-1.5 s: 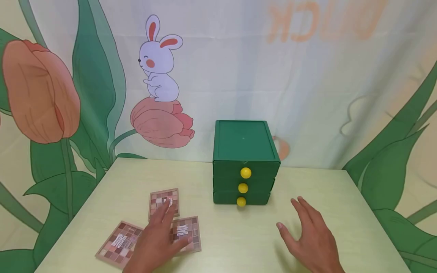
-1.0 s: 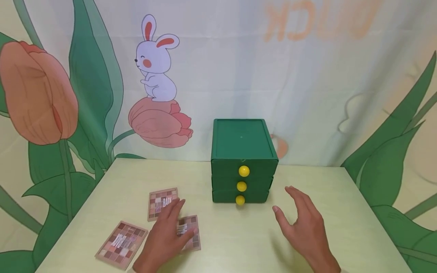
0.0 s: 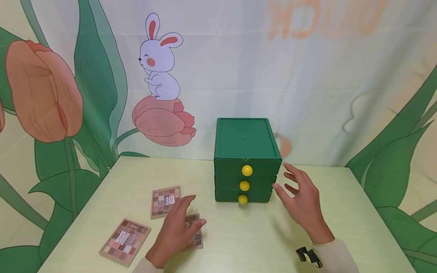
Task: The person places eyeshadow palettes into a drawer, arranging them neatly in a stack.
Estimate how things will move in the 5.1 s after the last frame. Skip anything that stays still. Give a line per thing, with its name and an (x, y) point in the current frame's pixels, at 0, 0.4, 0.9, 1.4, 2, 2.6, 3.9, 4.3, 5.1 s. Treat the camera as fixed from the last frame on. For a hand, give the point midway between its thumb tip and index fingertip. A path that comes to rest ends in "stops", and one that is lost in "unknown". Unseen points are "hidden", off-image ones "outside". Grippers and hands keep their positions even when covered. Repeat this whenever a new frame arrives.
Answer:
left hand: (202, 202) (207, 196) (219, 186) (228, 181) (238, 175) (241, 170) (247, 165) stops

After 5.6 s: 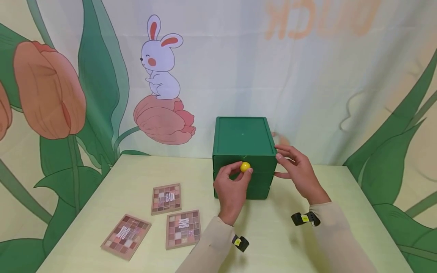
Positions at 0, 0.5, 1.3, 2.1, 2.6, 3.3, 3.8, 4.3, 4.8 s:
green top drawer with yellow knob: (244, 163) (245, 165) (246, 168) (247, 172) (248, 176) (248, 181) (249, 185) (250, 190) (249, 191)
left hand: (246, 164) (246, 166) (247, 173) (248, 180) (249, 185) (250, 197) (250, 205) (251, 213) (250, 216)

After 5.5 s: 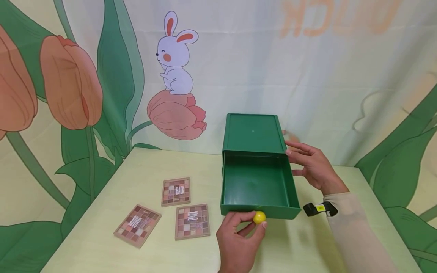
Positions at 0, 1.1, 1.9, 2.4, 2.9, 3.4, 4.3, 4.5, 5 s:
left hand: (259, 212) (254, 213) (204, 205) (196, 206) (195, 209) (196, 215) (196, 215) (196, 216) (192, 214)

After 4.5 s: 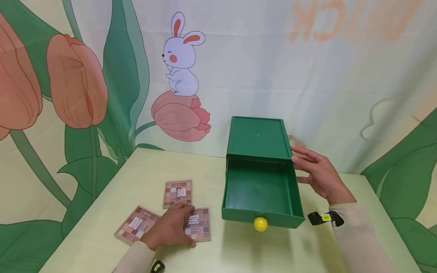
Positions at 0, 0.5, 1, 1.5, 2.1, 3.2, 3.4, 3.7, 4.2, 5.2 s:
pink eyeshadow palette: (194, 224) (190, 224) (185, 214) (184, 199) (195, 186) (240, 179) (249, 179) (257, 182) (266, 189) (271, 197)
left hand: (197, 219) (194, 217) (188, 208) (188, 195) (198, 182) (239, 177) (246, 178) (253, 180) (262, 187) (267, 196)

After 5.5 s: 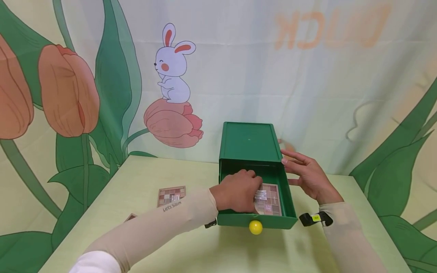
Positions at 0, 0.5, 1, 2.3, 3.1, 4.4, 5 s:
left hand: (257, 196) (257, 193) (247, 175) (163, 181) (150, 203) (149, 220) (149, 219)

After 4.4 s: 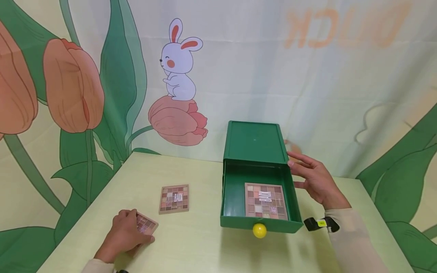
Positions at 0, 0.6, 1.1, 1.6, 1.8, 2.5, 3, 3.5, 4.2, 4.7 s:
pink eyeshadow palette: (135, 231) (135, 231) (133, 229) (137, 210) (144, 201) (149, 184) (154, 177) (168, 173) (207, 173) (222, 176)
left hand: (151, 218) (151, 217) (148, 212) (155, 197) (161, 190) (168, 174) (173, 169) (186, 165) (220, 169) (235, 172)

